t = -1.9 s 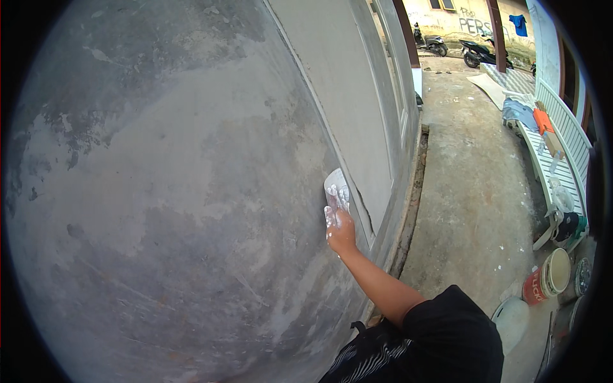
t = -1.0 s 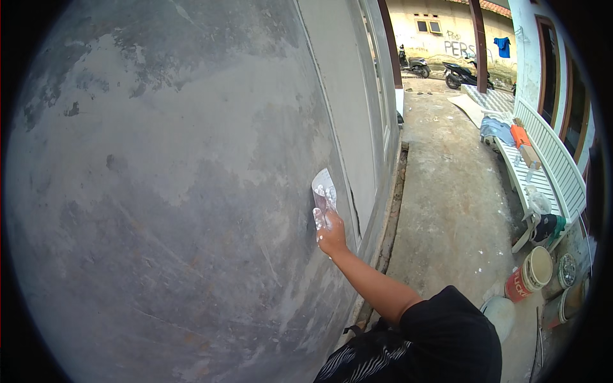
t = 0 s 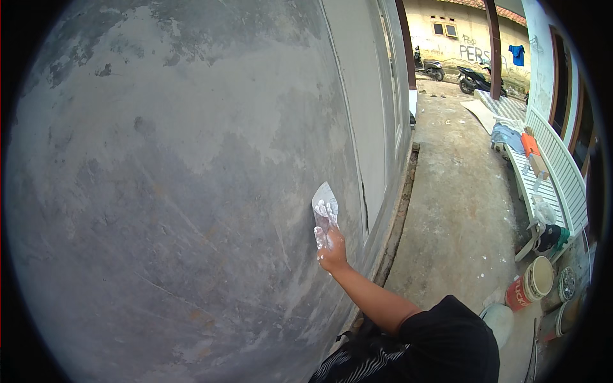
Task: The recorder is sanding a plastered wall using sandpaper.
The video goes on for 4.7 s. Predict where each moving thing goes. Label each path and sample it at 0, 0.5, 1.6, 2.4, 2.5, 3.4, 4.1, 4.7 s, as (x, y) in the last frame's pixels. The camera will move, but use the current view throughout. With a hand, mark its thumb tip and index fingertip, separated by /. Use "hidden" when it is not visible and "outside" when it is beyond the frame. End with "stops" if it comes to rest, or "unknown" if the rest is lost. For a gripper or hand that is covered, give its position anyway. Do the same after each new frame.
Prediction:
gray sandpaper sheet: (325, 203) (333, 205) (317, 183) (310, 199) (327, 184) (334, 184) (319, 195) (330, 186)
right hand: (316, 228)/(317, 214) (325, 230)/(326, 233) (310, 211)/(309, 200) (308, 224)/(307, 213) (316, 213)/(315, 209) (323, 214)/(321, 212) (315, 225)/(313, 214) (319, 218)/(318, 213)

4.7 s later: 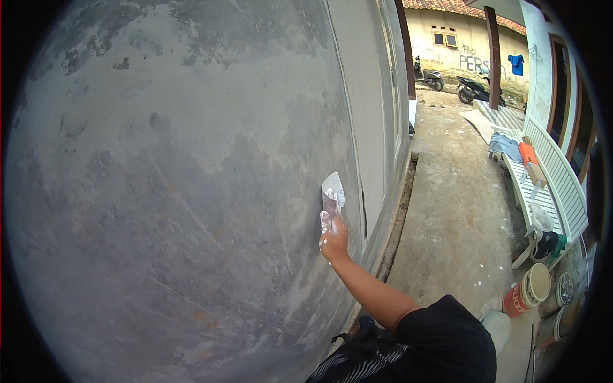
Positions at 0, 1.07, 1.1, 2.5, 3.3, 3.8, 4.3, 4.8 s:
gray sandpaper sheet: (332, 192) (325, 213) (331, 207) (318, 212) (326, 202) (320, 215) (325, 203) (336, 200)
right hand: (321, 223)/(320, 219) (315, 243)/(316, 240) (320, 238)/(321, 237) (312, 240)/(312, 233) (317, 231)/(317, 226) (315, 240)/(315, 232) (320, 229)/(320, 224) (330, 223)/(329, 221)

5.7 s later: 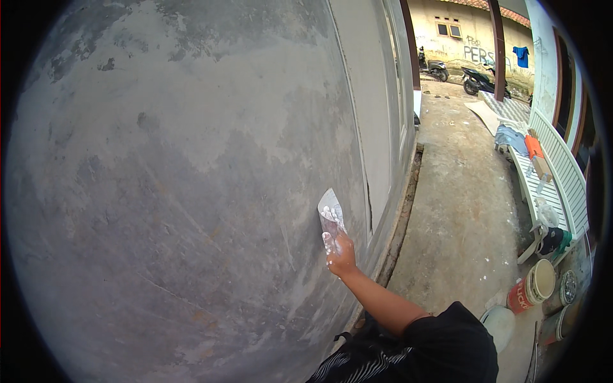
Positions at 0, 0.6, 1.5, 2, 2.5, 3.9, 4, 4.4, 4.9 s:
right hand: (327, 231)/(327, 230) (326, 236)/(326, 234) (329, 228)/(329, 225) (325, 238)/(325, 237) (326, 238)/(327, 237) (325, 244)/(327, 245) (329, 237)/(332, 241) (332, 234)/(333, 233) (329, 239)/(329, 238)

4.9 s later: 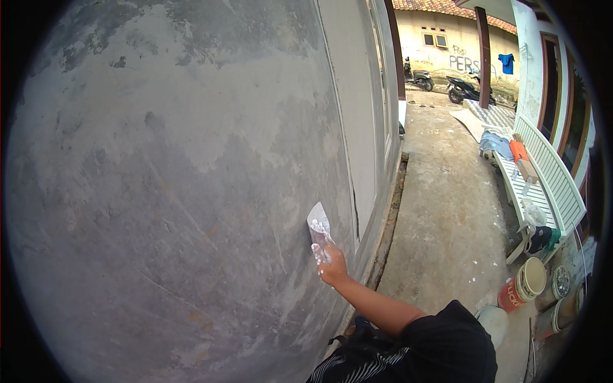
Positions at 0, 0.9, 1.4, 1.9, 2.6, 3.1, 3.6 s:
gray sandpaper sheet: (318, 222) (329, 208) (320, 212) (322, 212) (317, 221) (326, 209) (321, 215)

